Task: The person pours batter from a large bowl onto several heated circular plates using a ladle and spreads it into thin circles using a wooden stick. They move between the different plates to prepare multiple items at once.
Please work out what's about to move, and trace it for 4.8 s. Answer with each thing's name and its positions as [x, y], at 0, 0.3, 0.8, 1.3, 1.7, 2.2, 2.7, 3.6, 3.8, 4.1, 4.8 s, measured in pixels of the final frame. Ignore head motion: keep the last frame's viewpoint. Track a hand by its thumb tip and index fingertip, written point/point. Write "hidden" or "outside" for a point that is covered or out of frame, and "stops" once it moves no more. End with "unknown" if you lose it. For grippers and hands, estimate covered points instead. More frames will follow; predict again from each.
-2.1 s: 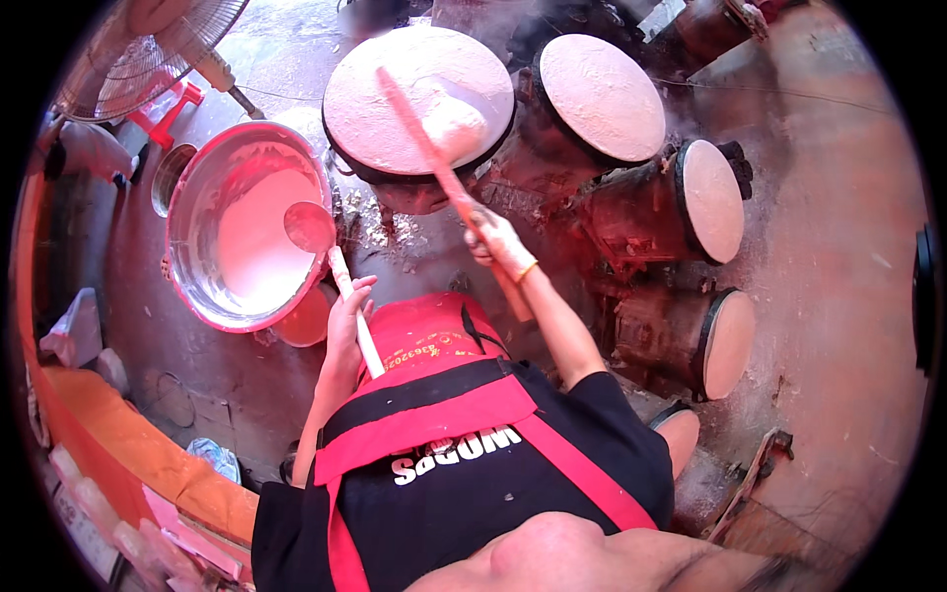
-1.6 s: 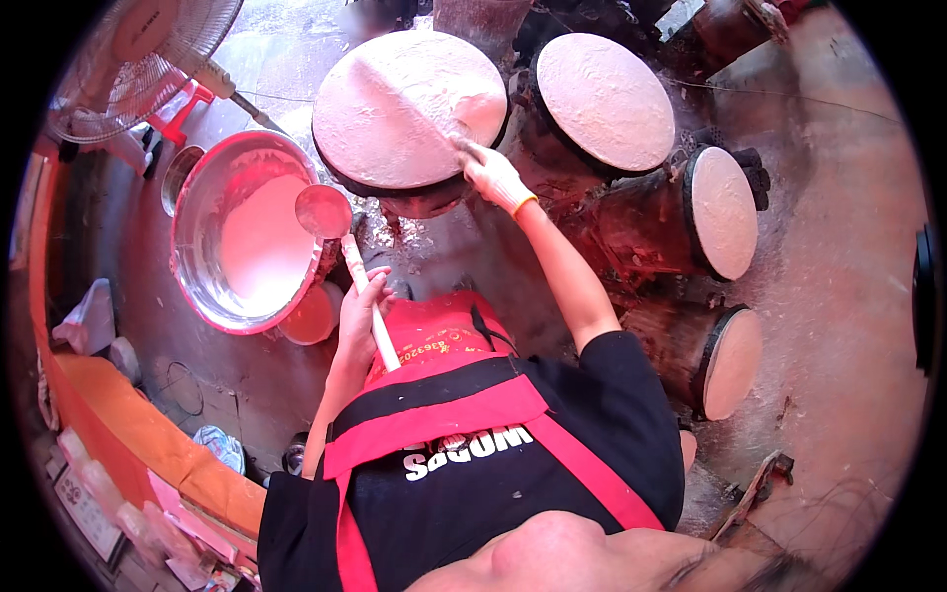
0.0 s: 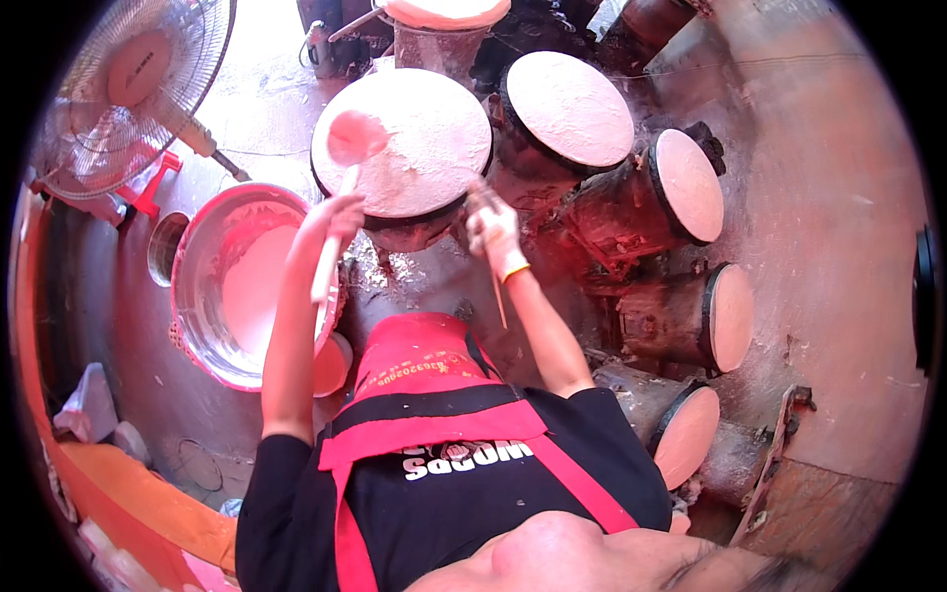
metal ladle with wooden handle: [345, 189] [310, 211] [434, 208] [678, 245] [718, 231] [747, 286] [766, 320] [746, 334] [738, 330] [756, 310] [722, 255]
long flat wooden stick: [485, 237] [406, 231] [550, 237] [714, 258] [730, 262] [775, 526] [618, 591] [704, 400] [702, 377] [709, 351] [720, 325]
thin round pancake: [731, 317] [731, 317] [731, 317] [731, 317] [731, 314] [769, 474] [658, 557] [661, 546] stops
left hand: [355, 190]/[351, 197] [317, 216]/[313, 223] [433, 211]/[446, 218] [668, 241]/[676, 253] [716, 234]/[714, 240] [745, 285]/[743, 290] [768, 310]/[767, 325] [742, 335]/[739, 337] [733, 322]/[732, 322] [753, 298]/[752, 299] [719, 268]/[715, 264]
right hand: [469, 202]/[467, 190] [440, 262]/[442, 245] [543, 272]/[554, 254] [702, 290]/[708, 294] [723, 309]/[723, 314] [778, 517]/[776, 516] [625, 580]/[623, 579] [694, 406]/[689, 398] [693, 380]/[693, 381] [705, 343]/[711, 353] [722, 322]/[721, 321]

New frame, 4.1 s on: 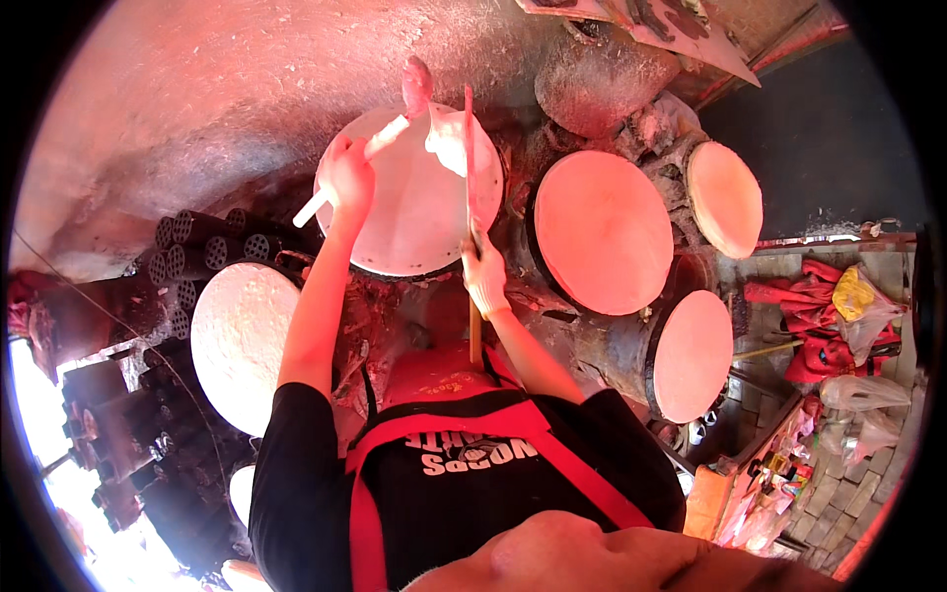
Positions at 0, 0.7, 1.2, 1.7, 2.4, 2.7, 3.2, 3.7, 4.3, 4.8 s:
metal ladle with wooden handle: [377, 142] [326, 309] [339, 360] [370, 391] [401, 431] [372, 407] [323, 443] [330, 462] [363, 436] [405, 401]
long flat wooden stick: [472, 225] [426, 216] [446, 203] [457, 171] [454, 232] [484, 219] [395, 277] [383, 300] [454, 285] [488, 226]
left hand: [358, 157]/[361, 160] [349, 311]/[347, 321] [360, 350]/[363, 354] [386, 370]/[385, 363] [414, 412]/[409, 399] [396, 392]/[390, 376] [353, 451]/[347, 435] [355, 471]/[353, 454] [392, 444]/[385, 424] [437, 409]/[425, 390]
right hand: [462, 241]/[473, 216] [422, 219]/[417, 209] [449, 211]/[441, 193] [465, 181]/[452, 174] [496, 235]/[475, 227] [493, 233]/[480, 220] [405, 315]/[401, 285] [382, 312]/[389, 289] [463, 302]/[458, 282] [498, 237]/[488, 220]

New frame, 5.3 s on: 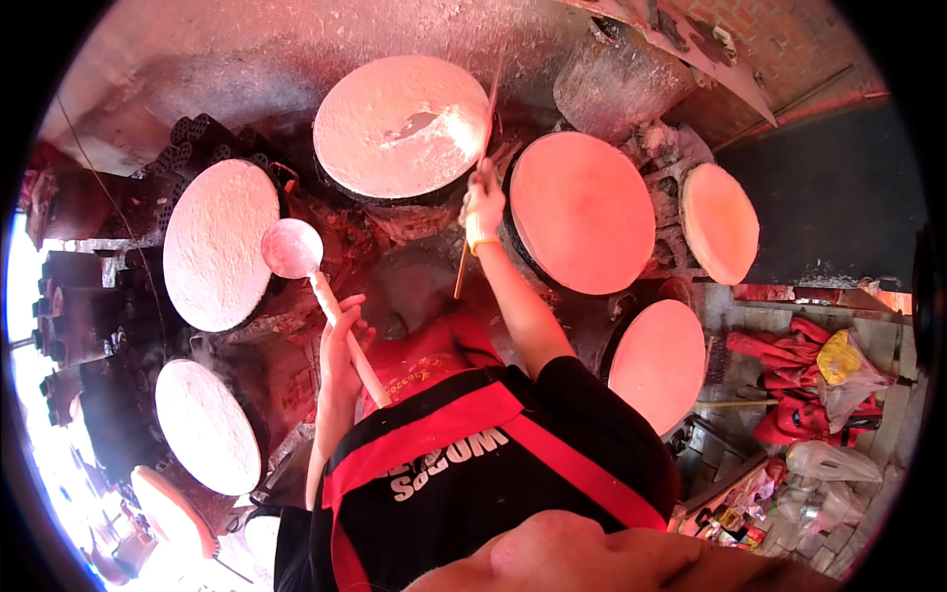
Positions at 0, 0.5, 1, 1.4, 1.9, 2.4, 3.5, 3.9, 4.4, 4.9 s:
metal ladle with wooden handle: [323, 296] [331, 273] [336, 226] [373, 192] [314, 273] [378, 325] [520, 226] [611, 257] [639, 257] [621, 196]
long flat wooden stick: [479, 175] [433, 198] [446, 210] [409, 224] [443, 247] [470, 206] [780, 257] [738, 282] [717, 301] [618, 302]
thin round pancake: [582, 212] [582, 212] [582, 212] [582, 212] [582, 212] [578, 211] [722, 206] [711, 219] stops
left hand: [356, 310]/[358, 298] [349, 287]/[350, 283] [350, 233]/[346, 237] [381, 190]/[379, 194] [324, 279]/[320, 282] [380, 330]/[387, 329] [518, 228]/[532, 229] [601, 266]/[616, 265] [640, 273]/[634, 267] [601, 207]/[602, 200]
right hand: [466, 177]/[470, 161] [437, 215]/[440, 193] [463, 237]/[465, 221] [417, 242]/[419, 225] [435, 265]/[442, 242] [500, 262]/[512, 236] [778, 252]/[770, 257] [728, 275]/[721, 279] [708, 292]/[704, 290] [593, 328]/[611, 317]

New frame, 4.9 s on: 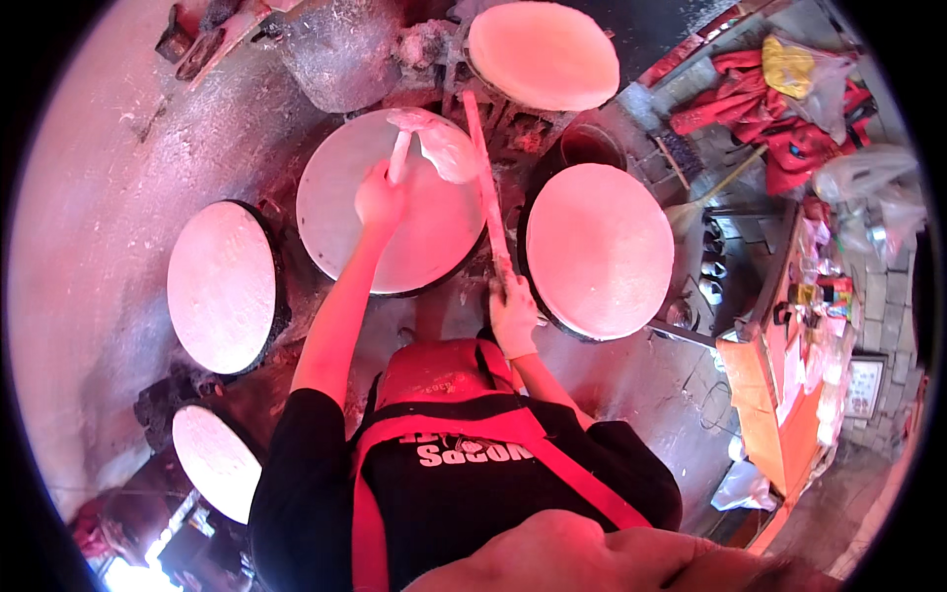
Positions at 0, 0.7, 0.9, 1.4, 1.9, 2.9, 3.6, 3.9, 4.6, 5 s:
metal ladle with wooden handle: [401, 152] [287, 317] [287, 337] [309, 377] [352, 402] [367, 429] [308, 449] [309, 458] [349, 422] [383, 410]
long flat wooden stick: [496, 237] [417, 228] [428, 231] [415, 225] [426, 227] [480, 230] [314, 270] [355, 309] [460, 288] [484, 267]
left hand: [393, 182]/[390, 174] [300, 320]/[297, 331] [303, 340]/[301, 349] [329, 372]/[329, 374] [370, 393]/[372, 393] [389, 432]/[387, 423] [327, 459]/[326, 446] [325, 463]/[326, 452] [367, 430]/[367, 417] [404, 417]/[401, 407]
right hand: [493, 282]/[503, 256] [415, 238]/[414, 222] [437, 252]/[433, 230] [433, 238]/[423, 219] [449, 234]/[430, 223] [507, 246]/[486, 235] [318, 285]/[316, 267] [349, 326]/[361, 299] [466, 313]/[462, 288] [498, 284]/[490, 267]

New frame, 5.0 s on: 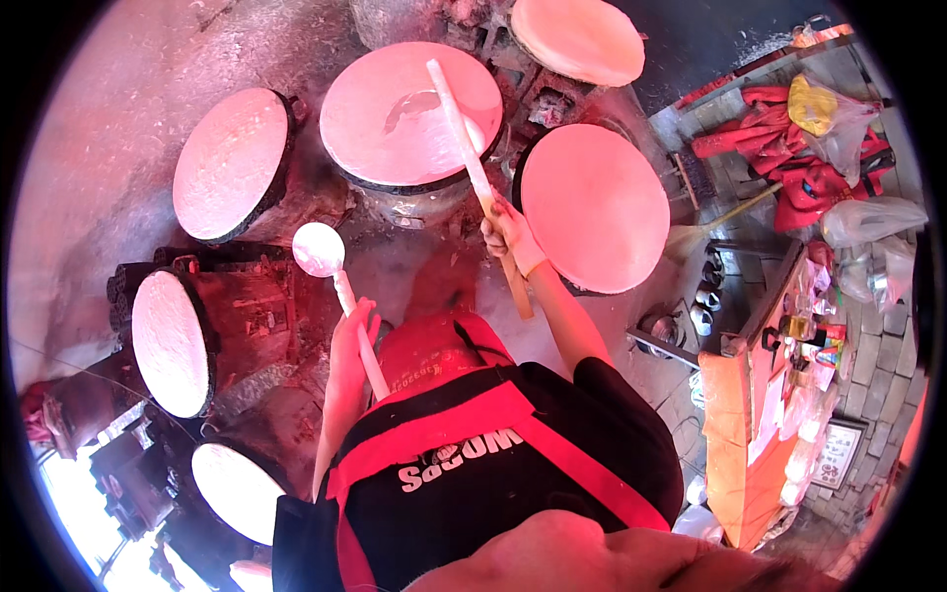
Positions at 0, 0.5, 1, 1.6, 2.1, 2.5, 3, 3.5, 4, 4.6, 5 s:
metal ladle with wooden handle: [345, 296] [340, 283] [330, 280] [341, 283] [336, 208] [363, 176] [286, 289] [323, 292] [423, 226] [403, 110] [386, 125]
long flat wooden stick: [481, 189] [467, 167] [479, 194] [421, 192] [461, 224] [408, 236] [455, 225] [491, 167] [604, 97] [677, 61] [639, 96]
thin round pancake: [595, 207] [595, 207] [595, 207] [595, 207] [595, 207] [595, 207] [595, 207] [597, 207] [649, 202] [594, 21] [584, 33]
left hand: [364, 306]/[363, 300] [359, 297]/[362, 291] [349, 296]/[353, 293] [352, 300]/[356, 294] [347, 217]/[345, 220] [369, 176]/[370, 178] [295, 298]/[295, 301] [329, 300]/[329, 301] [420, 234]/[432, 231] [405, 118]/[412, 119] [388, 131]/[395, 130]
right hand: [491, 207]/[487, 192] [468, 158]/[472, 144] [466, 181]/[472, 162] [431, 206]/[433, 182] [468, 248]/[472, 226] [408, 254]/[403, 232] [438, 255]/[450, 229] [501, 216]/[520, 205] [621, 150]/[624, 149] [659, 53]/[659, 62] [626, 90]/[622, 94]

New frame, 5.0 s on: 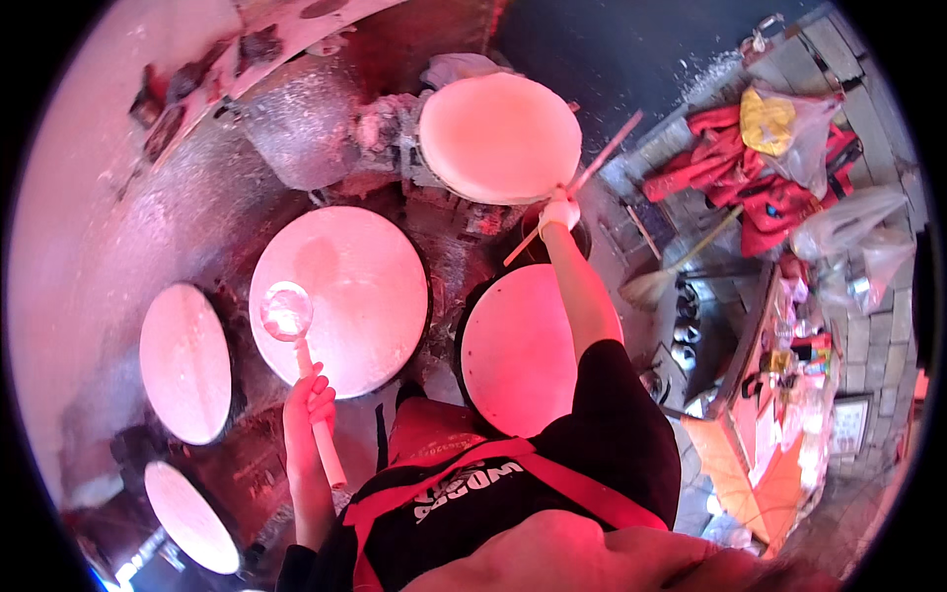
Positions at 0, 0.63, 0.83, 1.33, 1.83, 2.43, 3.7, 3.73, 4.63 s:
metal ladle with wooden handle: [306, 366] outside outside outside [525, 576] outside outside stops
long flat wooden stick: [573, 189] [372, 548] outside outside outside outside outside outside outside
thin round pancake: [499, 136] [462, 123] stops
left hand: [310, 376]/[316, 364] outside outside outside/[559, 590] [525, 577]/[525, 578] outside outside outside outside
right hand: [558, 187]/[554, 191] [426, 525]/[406, 534] [459, 585]/[446, 587] outside outside outside outside outside [580, 579]/outside

